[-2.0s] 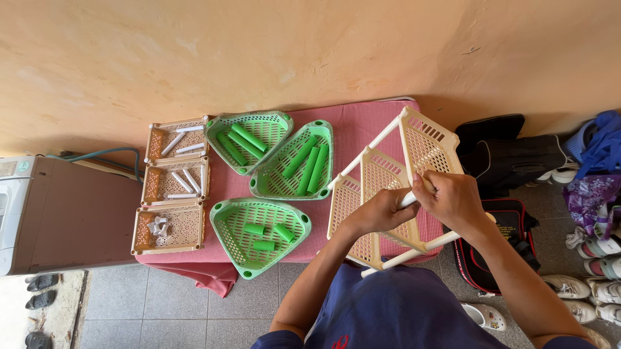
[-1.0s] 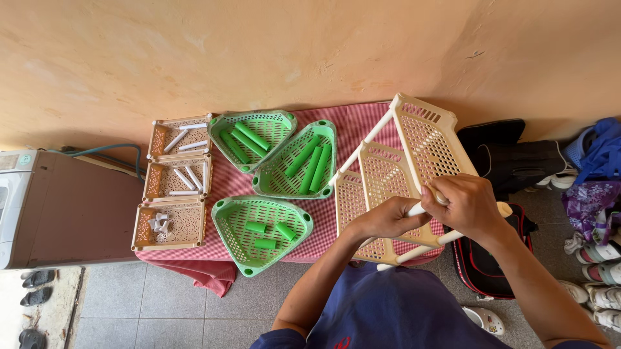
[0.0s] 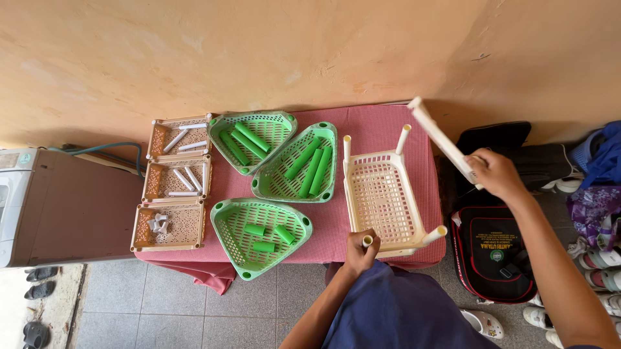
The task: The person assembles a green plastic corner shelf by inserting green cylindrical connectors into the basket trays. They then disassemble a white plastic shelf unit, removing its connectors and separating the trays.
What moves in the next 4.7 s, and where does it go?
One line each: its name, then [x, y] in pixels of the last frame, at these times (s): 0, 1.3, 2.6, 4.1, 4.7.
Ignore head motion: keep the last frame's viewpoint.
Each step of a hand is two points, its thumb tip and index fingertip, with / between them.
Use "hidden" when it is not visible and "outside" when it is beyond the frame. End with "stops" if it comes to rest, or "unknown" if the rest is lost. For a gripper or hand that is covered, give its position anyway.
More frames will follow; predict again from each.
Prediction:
white plastic basket tray: [446, 143] [394, 122] [390, 128] [400, 125] [400, 125]
white plastic shelf unit: [382, 204] [379, 220] [378, 230] [316, 151] [297, 148]
white connector tube: [434, 236] [420, 278] [417, 284] [381, 230] [356, 224]
white connector tube: [403, 140] [407, 170] [404, 181] [415, 146] [419, 198]
white connector tube: [347, 148] [346, 175] [338, 185] [326, 190] [314, 256]
white connector tube: [367, 241] [351, 281] [347, 292] [324, 263] [298, 268]
left hand: [378, 237]/[368, 249] [359, 263]/[355, 274] [355, 272]/[358, 284] [313, 202]/[318, 197] [284, 210]/[286, 212]
right hand: [469, 161]/[468, 162] [421, 152]/[431, 136] [429, 122]/[427, 127] [373, 245]/[382, 223] [350, 226]/[353, 237]

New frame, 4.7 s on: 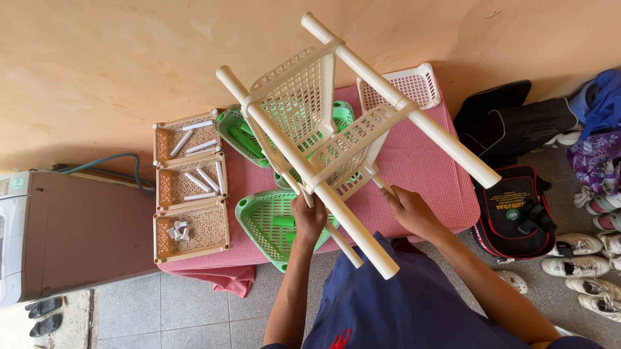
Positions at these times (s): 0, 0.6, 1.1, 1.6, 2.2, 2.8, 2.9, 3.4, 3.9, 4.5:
white plastic shelf unit: [318, 126] [309, 130] [319, 132] [322, 133] [326, 132] [335, 130] [345, 128] [353, 127] [330, 173] [330, 185]
white connector tube: [388, 192] [386, 197] [385, 197] [380, 197] [385, 200] [411, 191] [425, 189] [453, 173] [445, 173] [405, 87]
white connector tube: [454, 148] [424, 143] [433, 141] [434, 139] [439, 145] [442, 125] [454, 121] [460, 96] [357, 105] [372, 123]
white connector tube: [357, 231] [326, 219] [344, 213] [347, 204] [350, 209] [354, 198] [364, 194] [383, 185] [308, 176] [321, 172]
white connector tube: [344, 246] [344, 257] [344, 246] [338, 247] [342, 247] [368, 242] [379, 242] [415, 231] [399, 250] [386, 264]
left hand: [316, 192]/[319, 193] [317, 197]/[316, 188] [316, 193]/[319, 191] [314, 190]/[318, 180] [318, 191]/[320, 183] [336, 189]/[339, 187] [346, 188]/[349, 185] [367, 182]/[368, 175] [348, 204]/[346, 203] [341, 212]/[339, 212]
right hand: [384, 195]/[388, 206] [388, 189]/[394, 206] [382, 197]/[390, 214] [380, 198]/[388, 216] [384, 200]/[392, 219] [405, 197]/[416, 199] [418, 196]/[430, 198] [450, 172]/[456, 189] [441, 177]/[437, 171] [409, 94]/[414, 78]

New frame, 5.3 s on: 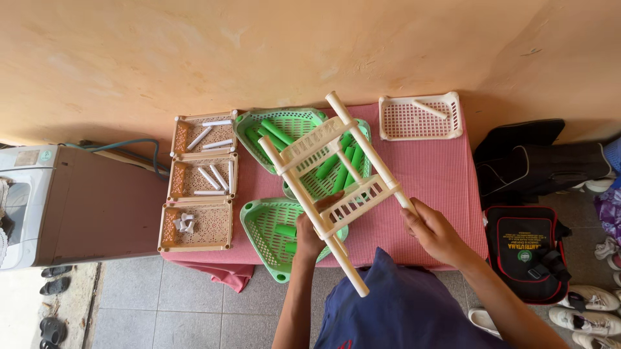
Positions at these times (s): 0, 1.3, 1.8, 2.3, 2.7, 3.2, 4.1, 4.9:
white plastic shelf unit: [335, 176] [331, 186] [329, 182] [288, 172] [288, 187] [286, 188] [327, 169] [328, 168]
white connector tube: [408, 205] [399, 220] [397, 220] [414, 210] [417, 175] [388, 125] stops
white connector tube: [347, 266] [341, 291] [333, 274] [303, 240] [297, 240] [304, 241] [353, 246] [350, 254]
white connector tube: hidden [321, 270] [322, 271] [325, 272] [328, 272] [328, 267] [327, 256] [332, 252]
left hand: [341, 215]/[334, 193] [331, 228]/[332, 208] [328, 220]/[329, 200] [289, 204]/[285, 195] [288, 212]/[284, 202] [291, 216]/[285, 203] [339, 209]/[340, 189] [341, 211]/[341, 189]
right hand: [405, 213]/[404, 220] [395, 227]/[399, 230] [404, 211]/[405, 233] [416, 220]/[417, 222] [416, 173]/[414, 172] [402, 153]/[398, 152] [357, 244]/[357, 254] [359, 243]/[368, 262]

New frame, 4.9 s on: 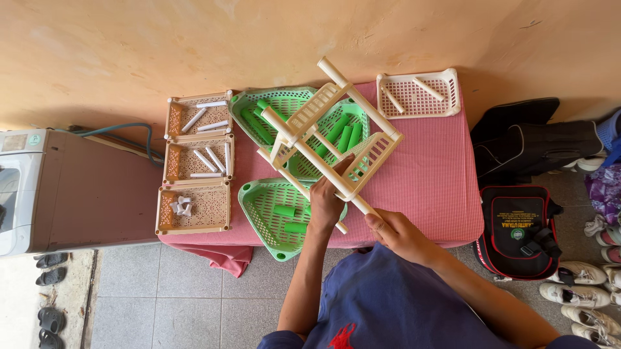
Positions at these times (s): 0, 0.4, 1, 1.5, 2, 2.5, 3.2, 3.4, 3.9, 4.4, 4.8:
white plastic shelf unit: [335, 141] [330, 141] [337, 135] [292, 172] [288, 177] [297, 157] [383, 110] [372, 108] [371, 105] [372, 104] [333, 113]
white connector tube: [370, 211] [370, 207] [373, 207] [420, 186] [405, 97] stops
white connector tube: [340, 226] [335, 231] [338, 229] [342, 248] [340, 249] [351, 234] [372, 215] [374, 212] [379, 218] [386, 213] [443, 236]
left hand: [348, 185]/[348, 161] [347, 183]/[346, 159] [350, 183]/[348, 158] [281, 185]/[282, 181] [275, 194]/[272, 184] [282, 177]/[281, 168] [366, 178]/[369, 168] [364, 173]/[367, 167] [362, 170]/[363, 164] [368, 171]/[372, 162] [339, 164]/[342, 168]
right hand: [367, 216]/[376, 235] [369, 217]/[371, 219] [375, 219]/[382, 230] [420, 190]/[419, 193] [420, 106]/[432, 95] [363, 213]/[359, 218] [369, 218]/[372, 217] [369, 214]/[373, 218] [377, 208]/[377, 228] [382, 212]/[387, 228] [438, 220]/[430, 233]

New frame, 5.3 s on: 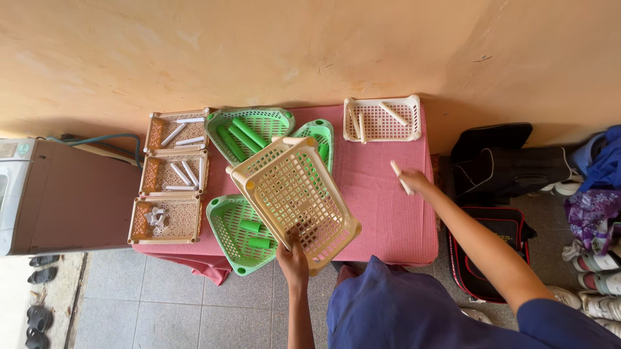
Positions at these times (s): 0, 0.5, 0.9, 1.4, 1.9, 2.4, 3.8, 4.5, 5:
white plastic shelf unit: [294, 202] [294, 213] [302, 216] [301, 217] [320, 197] [381, 178] [404, 216] [400, 216] [406, 211]
white connector tube: [401, 177] [371, 119] [368, 121] [365, 118] [384, 130] stops
left hand: [295, 230]/[302, 234] [296, 244]/[303, 247] [303, 244]/[310, 249] [302, 242]/[309, 249] [308, 222]/[314, 222] [342, 192]/[358, 188] [425, 240]/[414, 236] [423, 254]/[414, 257] [424, 241]/[414, 239]
right hand: [397, 173]/[396, 178] [368, 128]/[374, 123] [361, 132]/[371, 132] [368, 127]/[369, 111] [384, 158]/[379, 159] [423, 229]/[419, 219] [429, 213]/[430, 226] [426, 219]/[429, 230] [431, 218]/[434, 229]

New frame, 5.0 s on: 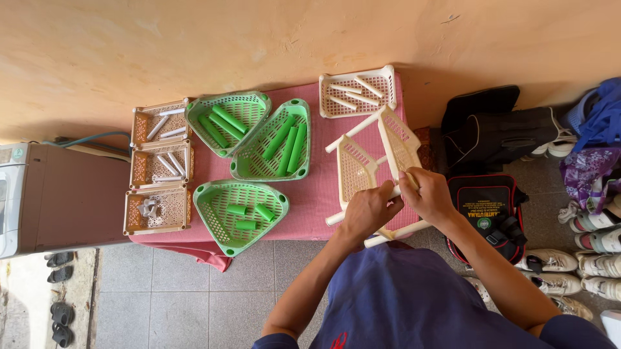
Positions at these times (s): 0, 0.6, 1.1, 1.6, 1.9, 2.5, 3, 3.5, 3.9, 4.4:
white plastic shelf unit: [378, 170] [377, 173] [387, 168] [382, 172] [378, 172] [384, 168] [399, 176] [387, 182] [403, 179] [405, 178]
left hand: [397, 198]/[387, 198] [397, 216]/[387, 224] [404, 202]/[393, 199] [402, 215]/[396, 225] [401, 216]/[400, 214] [352, 132]/[346, 130] [405, 184]/[394, 183] [406, 195]/[394, 197] [408, 207]/[408, 212] [415, 191]/[402, 188]
right hand: [402, 174]/[407, 186] [395, 189]/[403, 192] [406, 179]/[415, 185] [401, 188]/[410, 191] [404, 188]/[411, 190] [427, 207]/[431, 205] [407, 157]/[409, 169] [411, 167]/[412, 176] [407, 174]/[411, 182] [408, 166]/[415, 175]

